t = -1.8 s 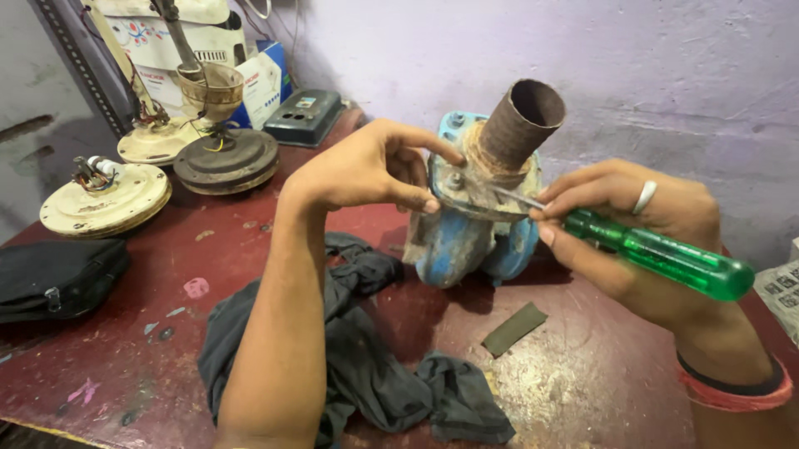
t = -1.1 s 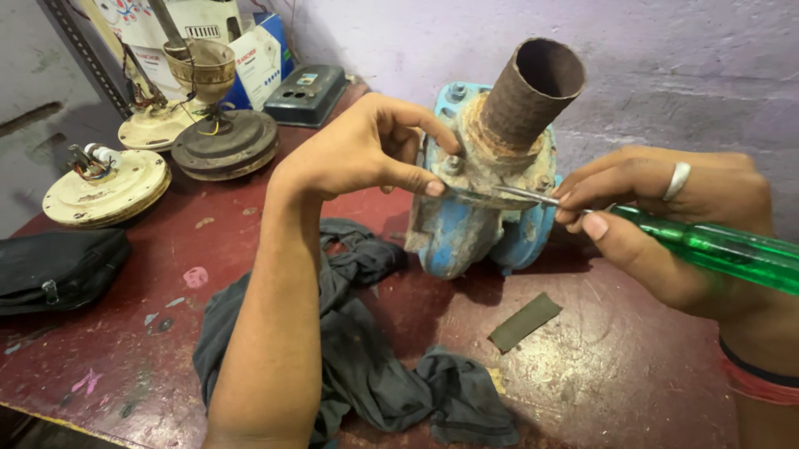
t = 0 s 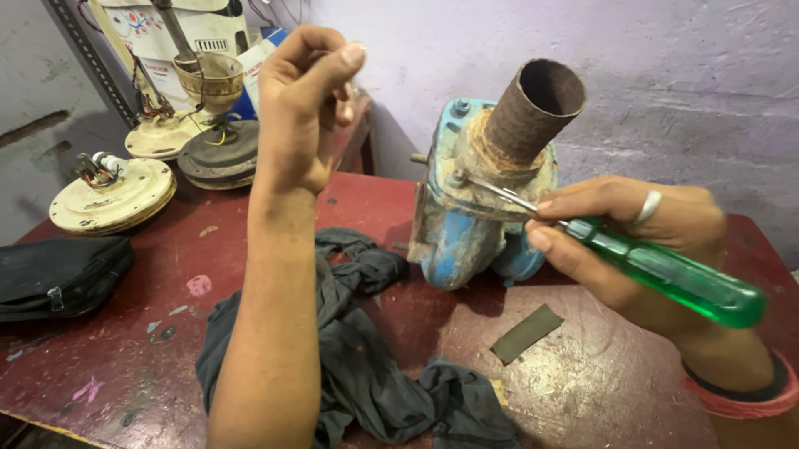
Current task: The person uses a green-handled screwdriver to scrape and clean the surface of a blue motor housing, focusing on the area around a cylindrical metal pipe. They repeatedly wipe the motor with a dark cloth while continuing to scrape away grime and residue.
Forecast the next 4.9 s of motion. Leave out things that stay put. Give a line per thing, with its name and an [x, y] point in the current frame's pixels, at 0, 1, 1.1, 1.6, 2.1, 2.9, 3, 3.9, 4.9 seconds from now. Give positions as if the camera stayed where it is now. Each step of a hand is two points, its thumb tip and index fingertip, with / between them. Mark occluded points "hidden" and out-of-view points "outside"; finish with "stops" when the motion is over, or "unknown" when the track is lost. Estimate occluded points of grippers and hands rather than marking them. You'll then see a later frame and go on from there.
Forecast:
green-handled screwdriver: [614, 247] [606, 264] [605, 274] [579, 266] [594, 277] [709, 221] [708, 219] [640, 259] [595, 296]
blue motor housing with rusty pipe: [487, 197] [484, 194] [484, 192] [484, 194] [483, 196] [495, 198] [496, 197] [493, 184] [494, 182]
left hand: [357, 54]/[346, 60] [430, 206]/[446, 99] [432, 208]/[445, 97] [434, 212]/[446, 101] [431, 211]/[446, 105] [495, 239]/[505, 67] [492, 231]/[507, 72] [508, 194]/[501, 56] [503, 195]/[500, 57]
right hand: [542, 227]/[546, 209] [547, 224]/[539, 210] [539, 238]/[541, 225] [520, 227]/[522, 215] [537, 230]/[525, 226] [648, 209]/[630, 210] [658, 203]/[641, 200] [590, 199]/[584, 213] [563, 239]/[569, 261]

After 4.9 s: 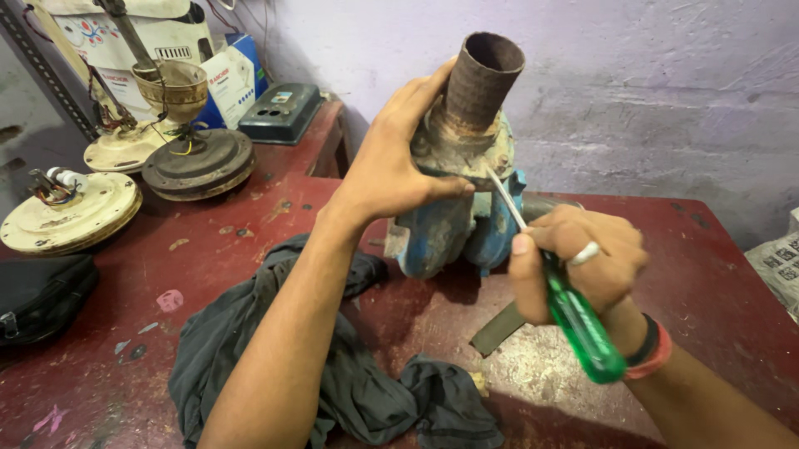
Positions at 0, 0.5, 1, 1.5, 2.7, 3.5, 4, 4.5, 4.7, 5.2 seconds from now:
green-handled screwdriver: [558, 282] [642, 253] [578, 254] [570, 264] [566, 283] [553, 241] [644, 240] [576, 251] [585, 275] [577, 230]
left hand: [469, 191]/[457, 58] [470, 202]/[464, 64] [466, 214]/[473, 67] [467, 216]/[470, 70] [469, 214]/[472, 67] [467, 215]/[472, 73] [474, 216]/[473, 66] [470, 209]/[469, 68] stops
right hand: [526, 229]/[533, 250] [605, 197]/[597, 222] [546, 203]/[559, 220] [548, 211]/[555, 232] [537, 226]/[552, 246] [529, 190]/[545, 215] [589, 179]/[582, 195] [545, 199]/[566, 225] [547, 210]/[569, 236] [544, 183]/[558, 209]

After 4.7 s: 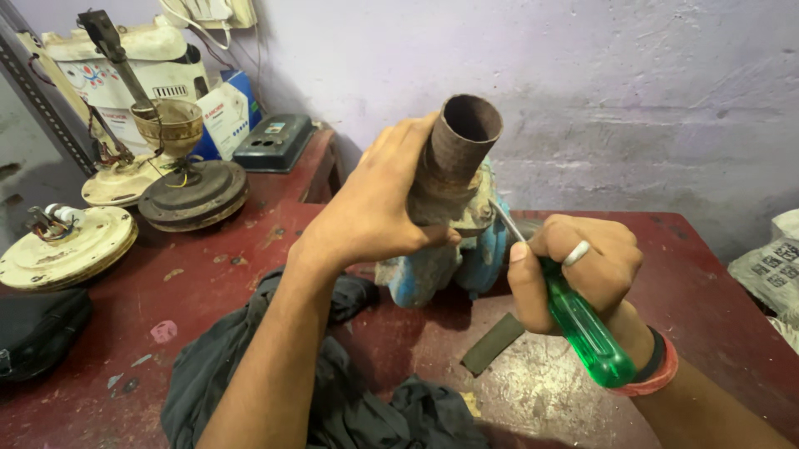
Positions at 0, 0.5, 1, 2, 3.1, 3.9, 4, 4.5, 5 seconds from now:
green-handled screwdriver: [562, 297] [553, 253] [595, 223] [576, 172] [535, 269] [530, 269] [534, 270] [523, 291] [566, 284]
blue motor housing with rusty pipe: [446, 218] [446, 218] [477, 219] [446, 216] [436, 219] [434, 219] [434, 218] [440, 217] [442, 217]
left hand: [453, 237]/[446, 106] [454, 236]/[446, 106] [344, 154]/[322, 90] [447, 253]/[441, 104] [411, 240]/[401, 120] [416, 243]/[405, 119] stops
right hand: [523, 236]/[545, 260] [520, 209]/[534, 233] [555, 182]/[571, 204] [536, 163]/[541, 154] [482, 247]/[480, 240] [483, 255]/[477, 232] [477, 255]/[474, 233] [477, 262]/[470, 241] [501, 257]/[489, 246]

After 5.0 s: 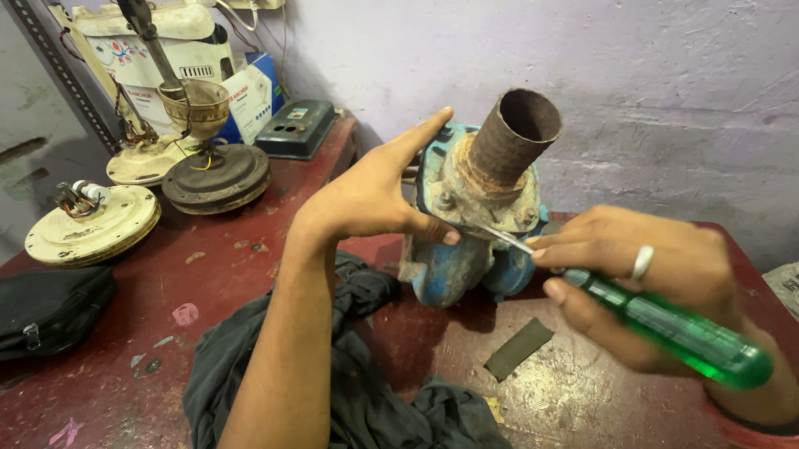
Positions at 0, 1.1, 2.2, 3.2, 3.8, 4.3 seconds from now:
green-handled screwdriver: [622, 302] [638, 278] [599, 275] [641, 288] [623, 285] [596, 299]
dark grey cloth: hidden hidden hidden [326, 366] [355, 382] [355, 382]
left hand: [448, 246]/[447, 108] [445, 246]/[441, 108] [439, 195]/[458, 103] [350, 366]/[346, 348] [454, 237]/[468, 107] [477, 250]/[478, 122]
right hand: [547, 267]/[536, 255] [563, 266]/[558, 252] [540, 264]/[533, 240] [577, 281]/[574, 249] [559, 274]/[559, 249] [536, 271]/[537, 252]

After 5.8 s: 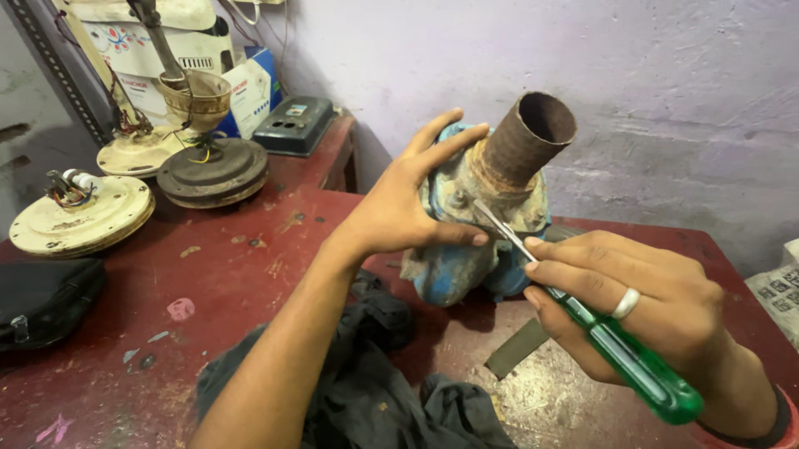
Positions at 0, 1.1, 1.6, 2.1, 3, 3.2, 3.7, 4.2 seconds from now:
green-handled screwdriver: [587, 319] [591, 283] [600, 287] [592, 297] [577, 295] [578, 302] [572, 305] [556, 292]
left hand: [481, 249]/[486, 130] [477, 250]/[483, 134] [483, 226]/[490, 140] [484, 225]/[490, 136] [453, 238]/[482, 147] [435, 219]/[448, 181] [458, 234]/[432, 237] [460, 229]/[430, 236]
right hand: [537, 284]/[541, 260] [539, 248]/[542, 242] [552, 255]/[556, 245] [543, 262]/[552, 253] [533, 265]/[544, 252] [534, 265]/[540, 255] [528, 262]/[534, 253] [520, 257]/[525, 247]

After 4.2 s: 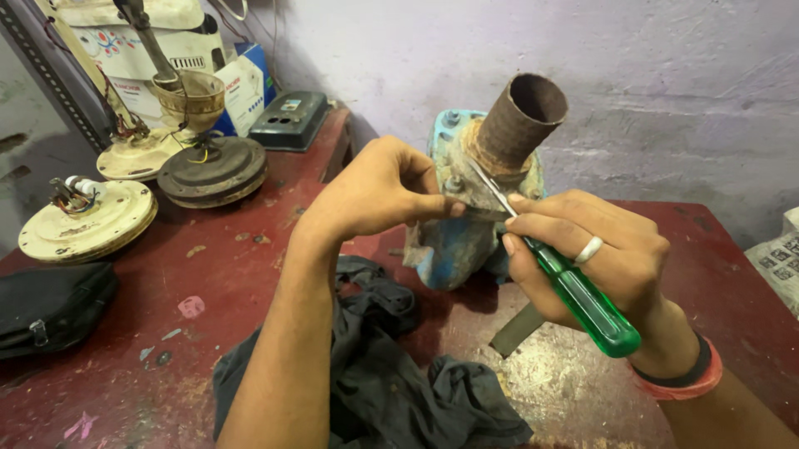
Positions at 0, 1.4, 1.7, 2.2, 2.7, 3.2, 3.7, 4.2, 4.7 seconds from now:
green-handled screwdriver: [553, 262] [550, 259] [561, 266] [564, 262] [570, 261] [592, 267] [593, 273] [569, 265] [551, 270]
left hand: [459, 209]/[430, 217] [460, 206]/[426, 214] [460, 206]/[426, 214] [460, 206]/[427, 215] [461, 205]/[429, 212] [462, 208]/[428, 215] [461, 208]/[427, 215] [482, 226]/[468, 83] [493, 220]/[486, 112]
right hand: [518, 231]/[522, 221] [513, 225]/[519, 218] [524, 228]/[530, 219] [527, 227]/[530, 219] [536, 230]/[540, 224] [544, 223]/[543, 218] [537, 229]/[541, 223] [529, 230]/[533, 224] [514, 233]/[518, 225]

